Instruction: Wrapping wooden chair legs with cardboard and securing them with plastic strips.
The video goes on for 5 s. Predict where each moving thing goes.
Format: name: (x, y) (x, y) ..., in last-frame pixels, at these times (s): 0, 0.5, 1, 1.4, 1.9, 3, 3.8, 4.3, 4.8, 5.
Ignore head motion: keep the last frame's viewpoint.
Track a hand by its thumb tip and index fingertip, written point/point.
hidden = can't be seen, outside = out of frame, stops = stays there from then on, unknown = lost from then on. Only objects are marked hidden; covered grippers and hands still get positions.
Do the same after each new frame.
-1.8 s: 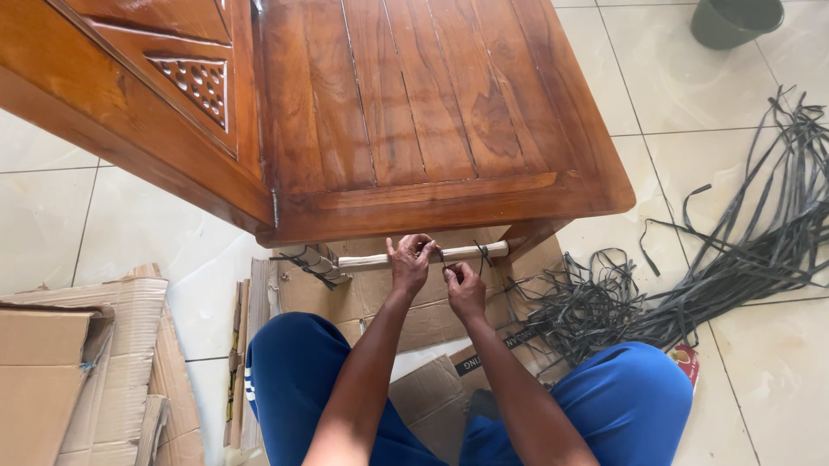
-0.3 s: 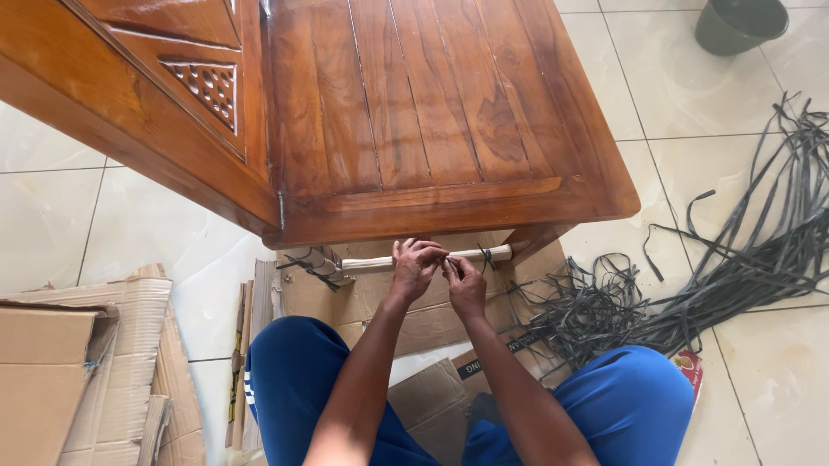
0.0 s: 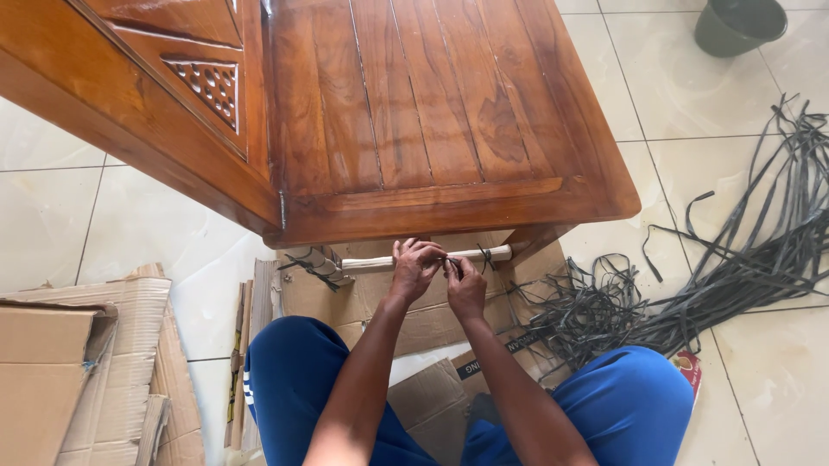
right hand: (447, 261)/(444, 261) (447, 261)/(452, 261) (446, 263)/(443, 258) (445, 264)/(444, 261) (444, 266)/(445, 262) (445, 265)/(442, 260) (444, 263)/(442, 259) (444, 275)/(442, 271) stops

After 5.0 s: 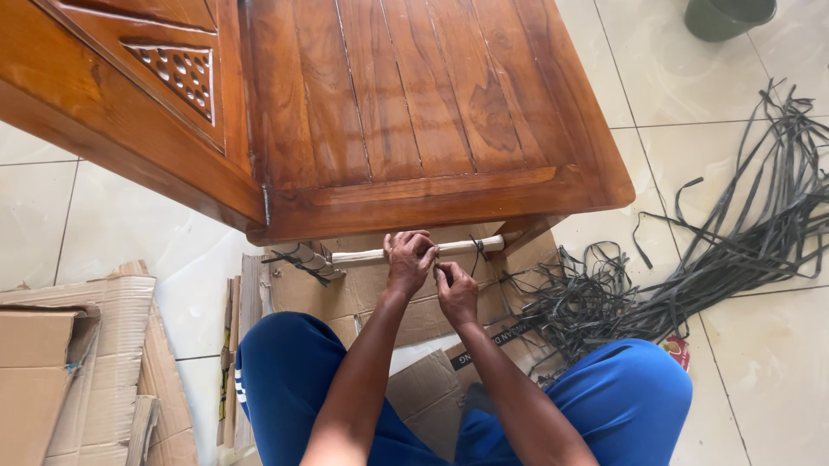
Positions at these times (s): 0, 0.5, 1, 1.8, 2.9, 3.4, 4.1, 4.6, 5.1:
short black plastic strip: hidden hidden hidden hidden hidden hidden hidden (497, 278) (446, 275)
left hand: (437, 249)/(433, 249) (437, 256)/(437, 236) (443, 285)/(448, 258) (441, 337)/(446, 330) (448, 329)/(448, 331) (447, 328)/(447, 330) (443, 328)/(443, 329) (438, 312)/(440, 309) (434, 300)/(432, 303)
right hand: (438, 272)/(435, 268) (435, 280)/(435, 277) (460, 307)/(460, 300) (471, 325)/(472, 318) (499, 308)/(510, 296) (511, 302)/(513, 297) (519, 281)/(527, 256) (504, 280)/(500, 267) (434, 340)/(435, 342)

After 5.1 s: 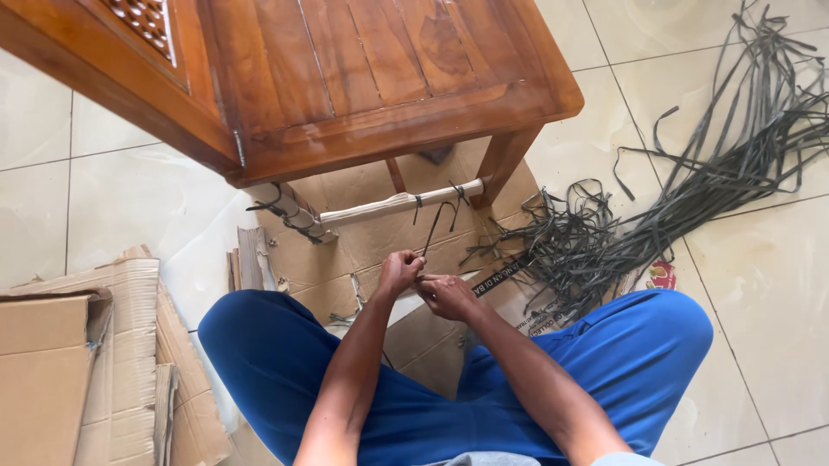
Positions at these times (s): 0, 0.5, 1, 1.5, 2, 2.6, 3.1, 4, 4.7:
short black plastic strip: (431, 234) (415, 256) (406, 265) (404, 243) (404, 250) (386, 214) (386, 207) (388, 215) (387, 218)
left hand: (423, 261)/(422, 265) (417, 273)/(419, 273) (377, 231)/(382, 218) (384, 208)/(386, 207) (387, 203)/(379, 215) (383, 206)/(385, 205) (386, 211)/(386, 209) (384, 201)/(384, 207) (383, 208)/(385, 208)
right hand: (423, 293)/(424, 296) (412, 253)/(413, 249) (407, 270)/(408, 273) (400, 228)/(400, 226) (396, 230)/(396, 230) (388, 221)/(388, 229) (387, 192)/(394, 199) (391, 233)/(396, 223) (386, 231)/(390, 220)

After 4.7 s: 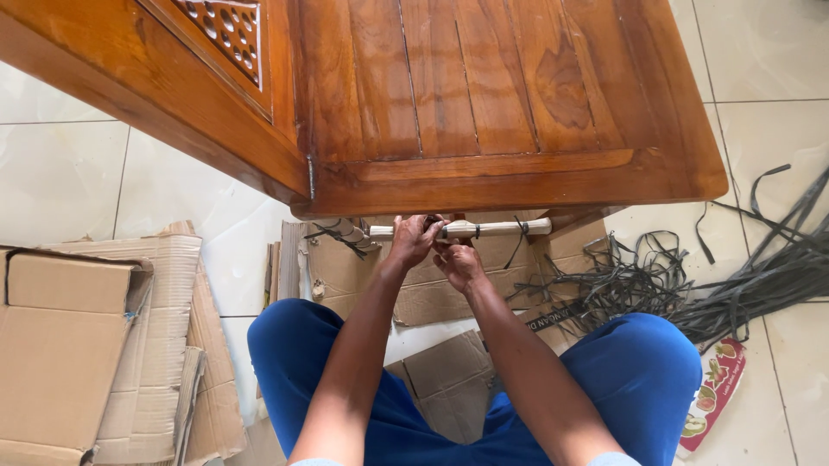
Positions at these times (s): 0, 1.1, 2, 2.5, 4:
left hand: (441, 224)/(442, 223) (467, 259)/(459, 236) (539, 348)/(533, 293) (434, 244)/(436, 239) (439, 254)/(439, 247)
right hand: (439, 248)/(445, 236) (442, 250)/(446, 251) (455, 235)/(452, 239) (450, 252)/(447, 249) (453, 261)/(451, 258)

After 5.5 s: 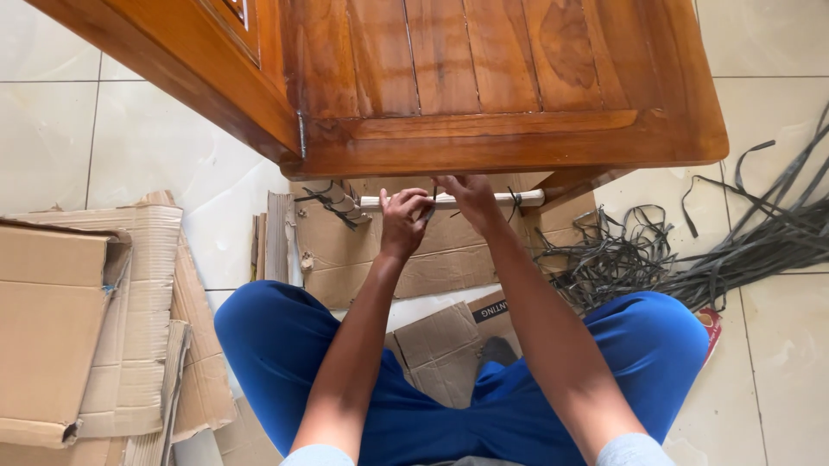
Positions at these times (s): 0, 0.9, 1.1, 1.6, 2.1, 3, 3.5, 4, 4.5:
right hand: (439, 175)/(437, 172) (429, 234)/(428, 238) (432, 227)/(445, 209) (430, 229)/(425, 224) (437, 224)/(436, 223) (448, 214)/(447, 215) (444, 212)/(441, 213) stops

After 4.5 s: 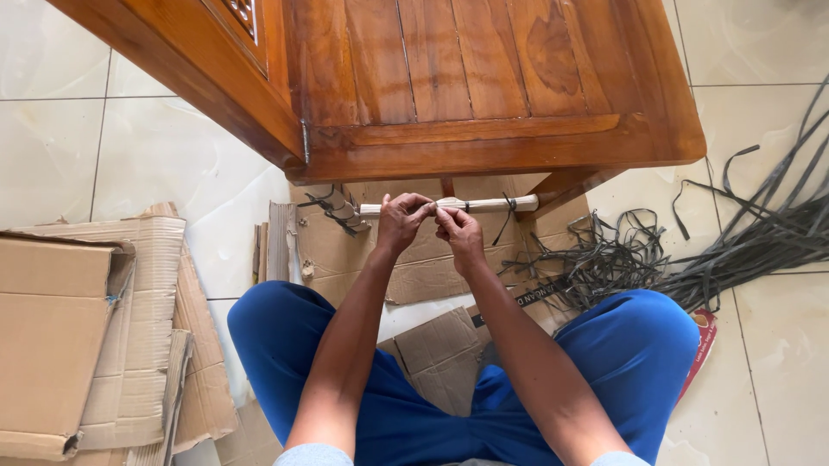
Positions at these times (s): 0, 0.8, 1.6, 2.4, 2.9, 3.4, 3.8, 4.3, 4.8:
left hand: (435, 205)/(434, 203) (418, 191)/(418, 195) (430, 203)/(427, 206) (428, 213)/(431, 208) stops
right hand: (439, 210)/(437, 210) (441, 230)/(439, 232) (432, 218)/(431, 207) (435, 211)/(436, 209) (430, 215)/(430, 210) (430, 218)/(429, 212) (433, 216)/(432, 211) (433, 217)/(433, 212) (435, 229)/(436, 226)

